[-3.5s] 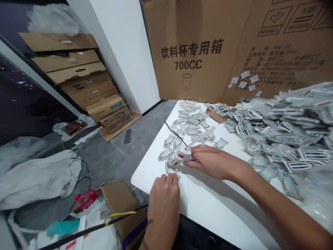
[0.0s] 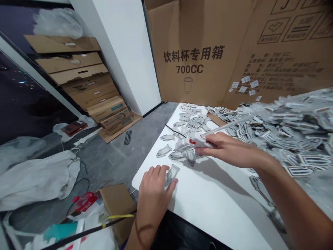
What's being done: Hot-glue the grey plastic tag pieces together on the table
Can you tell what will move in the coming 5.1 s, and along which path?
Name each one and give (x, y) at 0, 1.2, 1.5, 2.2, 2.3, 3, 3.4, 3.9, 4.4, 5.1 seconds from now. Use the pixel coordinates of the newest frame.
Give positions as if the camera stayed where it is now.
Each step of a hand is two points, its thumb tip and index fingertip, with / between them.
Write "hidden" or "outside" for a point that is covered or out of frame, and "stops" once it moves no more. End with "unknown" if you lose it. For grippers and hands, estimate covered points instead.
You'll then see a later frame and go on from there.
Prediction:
white hot glue gun: (188, 143) (183, 157) stops
left hand: (172, 179)/(170, 172) (173, 184)/(176, 175) stops
right hand: (195, 148)/(212, 153) (187, 163)/(196, 168) (187, 163)/(195, 168) (188, 163)/(198, 167) stops

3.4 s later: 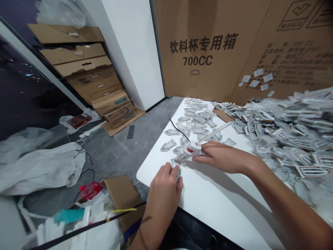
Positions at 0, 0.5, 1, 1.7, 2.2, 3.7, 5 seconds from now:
white hot glue gun: (189, 151) (190, 151) (190, 151) (189, 152) (189, 151) (190, 151) (173, 146)
right hand: (193, 157)/(205, 163) (194, 157)/(205, 162) (195, 156)/(205, 162) (194, 159)/(204, 164) (194, 157)/(205, 164) (195, 157)/(206, 163) (169, 162)/(173, 154)

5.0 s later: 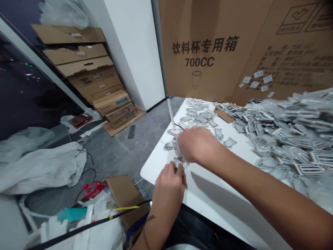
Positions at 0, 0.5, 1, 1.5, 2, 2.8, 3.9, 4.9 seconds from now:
white hot glue gun: (177, 144) (276, 68) (293, 56) outside outside (327, 49) (232, 84) (225, 82)
grey plastic tag piece: (178, 165) (178, 165) (179, 160) (191, 153) (187, 149) stops
grey plastic tag piece: hidden hidden hidden hidden hidden (222, 164) (234, 163) (234, 163)
grey plastic tag piece: hidden hidden hidden hidden hidden hidden outside (272, 178)
left hand: (178, 175)/(181, 170) (179, 175)/(182, 167) (186, 165)/(185, 161) (201, 163)/(194, 149) (289, 207)/(293, 194) (290, 191)/(287, 175) (302, 211)/(314, 204) unknown
right hand: (173, 159)/(176, 152) (262, 77)/(256, 87) (276, 70)/(264, 77) outside/(309, 58) (329, 56)/(294, 62) (312, 69)/(291, 72) (228, 120)/(227, 111) (221, 112)/(217, 101)

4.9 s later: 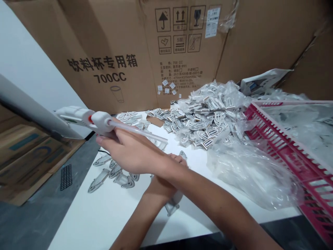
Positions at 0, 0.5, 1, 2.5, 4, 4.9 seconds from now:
white hot glue gun: (86, 119) (73, 148) hidden (103, 199) (110, 194) (110, 194)
grey plastic tag piece: hidden hidden (146, 190) (105, 218) (106, 217) (108, 216)
grey plastic tag piece: (195, 171) (184, 164) stops
right hand: (88, 154)/(95, 136) (92, 157)/(96, 165) unknown

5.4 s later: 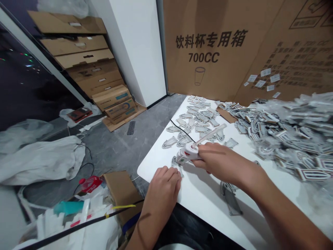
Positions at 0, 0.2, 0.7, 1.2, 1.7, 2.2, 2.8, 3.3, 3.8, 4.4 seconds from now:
white hot glue gun: (188, 152) (184, 151) (221, 103) (216, 104) (201, 121) (184, 148) (181, 152) stops
grey plastic tag piece: (177, 166) (178, 167) (177, 166) (182, 169) (171, 167) (169, 164) (169, 166) (169, 166) (169, 166) (167, 166)
left hand: (178, 178)/(182, 178) (178, 178)/(182, 180) (176, 180)/(183, 180) (180, 171)/(181, 171) (174, 174)/(173, 166) (172, 174)/(173, 166) stops
right hand: (196, 161)/(202, 167) (193, 161)/(196, 165) (209, 115)/(214, 126) (210, 112)/(216, 129) (201, 129)/(206, 137) (191, 155)/(195, 160) (190, 159)/(197, 163) (190, 159)/(202, 163) (188, 159)/(201, 166) (187, 156)/(197, 164)

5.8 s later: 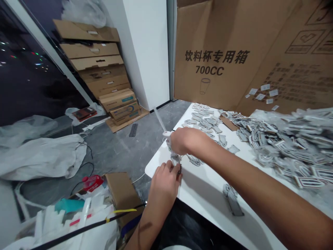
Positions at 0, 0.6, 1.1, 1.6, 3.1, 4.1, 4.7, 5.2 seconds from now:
white hot glue gun: (171, 142) (239, 94) (255, 89) (222, 108) (189, 154) (184, 154) (186, 155) (187, 155)
grey plastic tag piece: (176, 162) (181, 161) (196, 150) (196, 150) hidden hidden hidden hidden
grey plastic tag piece: (233, 201) (233, 201) (233, 201) (201, 184) (178, 168) stops
left hand: (177, 174)/(180, 167) (180, 171)/(182, 165) (208, 174)/(210, 165) (208, 195)/(212, 194) (180, 176)/(183, 176) stops
right hand: (169, 155)/(171, 152) (229, 97)/(227, 108) (242, 97)/(235, 102) (218, 118)/(214, 123) (195, 160)/(204, 164) (191, 158)/(197, 164) stops

